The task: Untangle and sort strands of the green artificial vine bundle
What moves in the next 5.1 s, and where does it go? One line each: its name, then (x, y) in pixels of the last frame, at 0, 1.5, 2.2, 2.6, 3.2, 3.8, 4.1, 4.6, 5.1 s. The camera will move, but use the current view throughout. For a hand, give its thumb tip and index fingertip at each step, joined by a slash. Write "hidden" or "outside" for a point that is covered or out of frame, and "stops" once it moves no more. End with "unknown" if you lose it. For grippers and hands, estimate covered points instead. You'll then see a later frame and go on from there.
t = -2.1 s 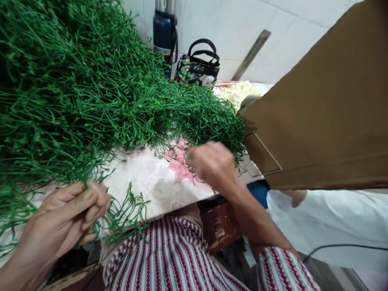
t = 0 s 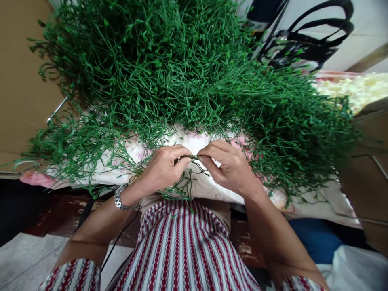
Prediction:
small bunch of green artificial vine strands: (187, 170) (185, 171) (186, 173) (185, 170) (186, 172) (189, 174) (193, 207) (199, 218) (192, 184)
left hand: (187, 159)/(192, 162) (190, 156)/(186, 157) (194, 156)/(191, 160) (192, 150)/(188, 156) (192, 163)/(188, 161) (189, 171)/(180, 180) (185, 207)/(179, 216) (191, 214)/(178, 220) (187, 181)/(179, 187)
right hand: (202, 157)/(198, 158) (193, 161)/(191, 160) (188, 168)/(186, 155) (186, 167)/(190, 165) (189, 166)/(190, 163) (194, 171)/(197, 171) (195, 199)/(199, 201) (202, 209)/(210, 212) (201, 179)/(193, 178)

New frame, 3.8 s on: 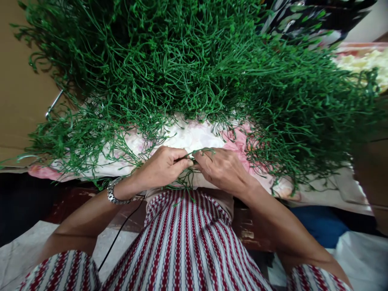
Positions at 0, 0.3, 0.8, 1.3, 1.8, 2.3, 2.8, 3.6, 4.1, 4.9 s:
small bunch of green artificial vine strands: (190, 164) (195, 195) (201, 206) (193, 173) (193, 168) (193, 162) (194, 160) (192, 159) (196, 164) (202, 168)
left hand: (190, 161)/(181, 170) (187, 196)/(180, 205) (192, 203)/(178, 209) (188, 171)/(180, 177) (198, 168)/(186, 175) (192, 159)/(193, 152) (192, 156)/(198, 153) (194, 152)/(185, 163) (196, 159)/(186, 167) (198, 166)/(191, 172)
right hand: (196, 160)/(199, 160) (197, 188)/(201, 190) (204, 197)/(212, 201) (203, 169)/(194, 167) (202, 169)/(197, 164) (204, 161)/(201, 161) (204, 158)/(202, 156) (207, 159)/(216, 144) (200, 162)/(200, 162) (205, 166)/(203, 167)

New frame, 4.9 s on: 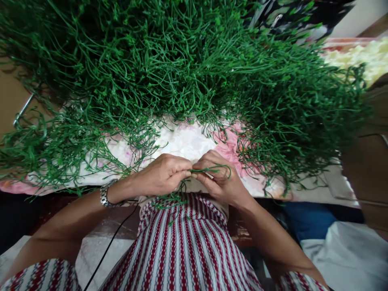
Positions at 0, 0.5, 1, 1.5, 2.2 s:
small bunch of green artificial vine strands: (190, 175) (196, 209) (185, 150) (184, 160) (186, 160)
left hand: (187, 171)/(179, 179) (183, 204)/(180, 207) (188, 143)/(180, 155) (197, 146)/(193, 150) (202, 145)/(201, 150)
right hand: (194, 172)/(192, 172) (202, 208)/(204, 210) (255, 153)/(246, 156) (192, 157)/(196, 148) (195, 159)/(193, 142)

